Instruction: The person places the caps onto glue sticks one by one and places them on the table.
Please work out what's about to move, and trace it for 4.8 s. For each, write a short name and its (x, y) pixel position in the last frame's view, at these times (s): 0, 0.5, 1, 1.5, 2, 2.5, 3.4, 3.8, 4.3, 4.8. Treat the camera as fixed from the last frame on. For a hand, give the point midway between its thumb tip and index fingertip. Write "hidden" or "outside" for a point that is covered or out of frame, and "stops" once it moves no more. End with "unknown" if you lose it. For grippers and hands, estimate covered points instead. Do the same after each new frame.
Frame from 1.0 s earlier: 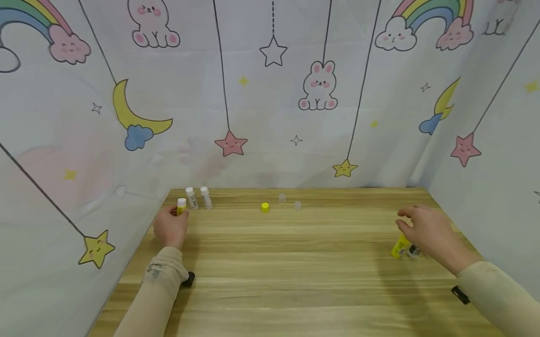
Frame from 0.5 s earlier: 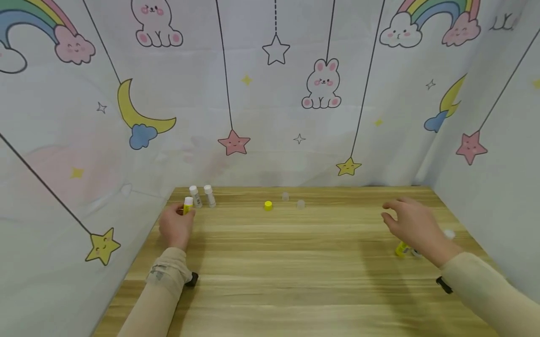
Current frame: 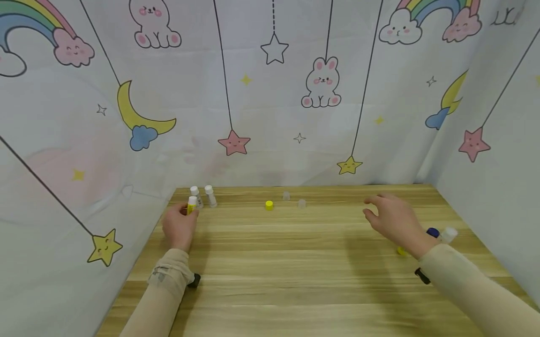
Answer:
yellow glue stick: (192, 206) (196, 204) (204, 203) (212, 204) (215, 205) (222, 205) (233, 205) (235, 204) (241, 203) (246, 204)
left hand: (190, 206) (196, 202) (204, 201) (212, 202) (215, 202) (223, 203) (234, 202) (236, 201) (242, 200) (246, 200)
right hand: (358, 208) (341, 203) (327, 204) (308, 203) (294, 206) (286, 204) (273, 200) (269, 201) (263, 201) (260, 203)

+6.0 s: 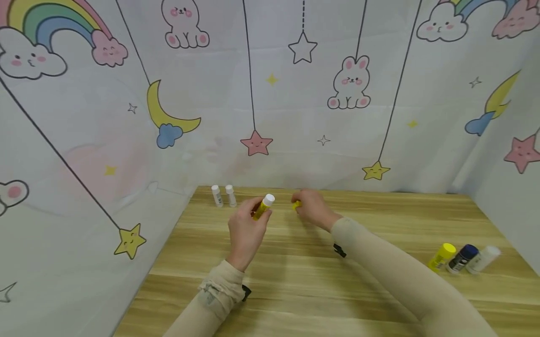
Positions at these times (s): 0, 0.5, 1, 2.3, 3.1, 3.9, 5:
yellow glue stick: (263, 207) (265, 206) (266, 207) (275, 209) (279, 211) (284, 215) (288, 219)
yellow cap: (296, 205) (305, 207) (310, 207) (313, 203) (310, 204) (305, 208) (302, 211)
left hand: (265, 204) (265, 202) (268, 203) (276, 207) (280, 210) (283, 214) (286, 217)
right hand: (290, 205) (297, 207) (301, 207) (306, 202) (303, 203) (300, 205) (296, 209)

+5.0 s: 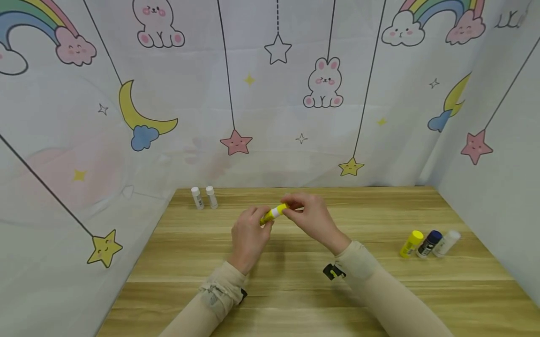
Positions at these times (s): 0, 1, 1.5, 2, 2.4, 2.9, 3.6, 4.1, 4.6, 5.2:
yellow glue stick: (269, 216) (271, 217) (271, 218) (271, 219) (272, 219) (273, 220) (280, 222) (282, 221) (297, 223) (320, 232)
yellow cap: (282, 208) (282, 211) (282, 212) (281, 214) (281, 214) (281, 216) (286, 219) (290, 216) (308, 214) (330, 222)
left hand: (267, 215) (268, 216) (270, 216) (270, 218) (271, 218) (271, 219) (275, 223) (279, 220) (271, 209) (253, 197)
right hand: (277, 206) (276, 209) (277, 210) (276, 211) (276, 212) (276, 213) (281, 215) (284, 213) (302, 212) (321, 221)

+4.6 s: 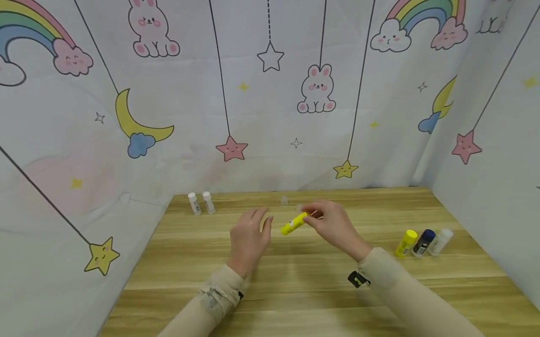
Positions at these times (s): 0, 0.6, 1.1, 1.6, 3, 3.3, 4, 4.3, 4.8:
yellow glue stick: (293, 225) (316, 233) (327, 235) (338, 236) (379, 240) (382, 241) (387, 243) stops
yellow cap: (304, 216) (326, 223) (335, 226) (347, 227) (385, 232) (388, 233) (392, 235) stops
left hand: (267, 212) (250, 201) (239, 196) (226, 192) (192, 192) (191, 193) (192, 196) (193, 197) (193, 201)
right hand: (297, 215) (316, 222) (327, 226) (337, 227) (375, 230) (378, 231) (380, 234) (380, 232) (382, 225)

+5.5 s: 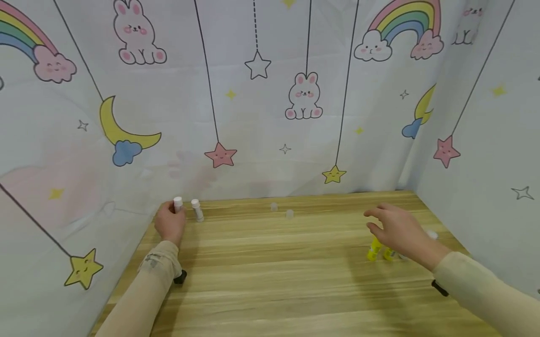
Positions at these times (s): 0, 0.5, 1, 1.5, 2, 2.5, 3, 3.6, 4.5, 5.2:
white glue stick: (179, 206) (181, 204) (191, 201) (202, 202) (211, 202) (220, 204) (231, 208) (236, 211) (243, 213) (246, 214)
left hand: (177, 205) (180, 203) (191, 198) (202, 198) (212, 200) (222, 202) (230, 207) (236, 210) (242, 212) (245, 212)
right hand: (360, 221) (339, 215) (320, 210) (304, 211) (295, 209) (288, 208) (283, 211) (284, 215) (280, 214) (280, 210)

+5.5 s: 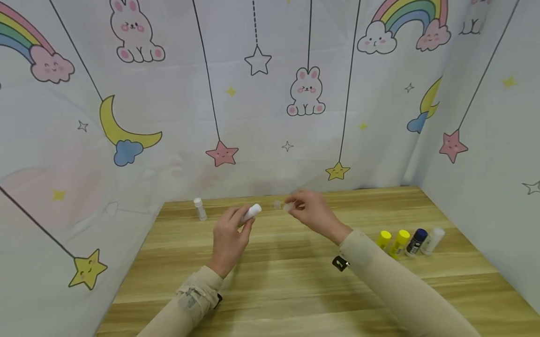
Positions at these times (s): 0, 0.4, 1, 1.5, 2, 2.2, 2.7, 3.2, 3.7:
white glue stick: (251, 213) (252, 215) (260, 219) (264, 220) stops
clear cap: (289, 207) (288, 205) (284, 207) (280, 211) (278, 213) (277, 214) (276, 216) stops
left hand: (249, 213) (250, 214) (258, 218) (262, 219) stops

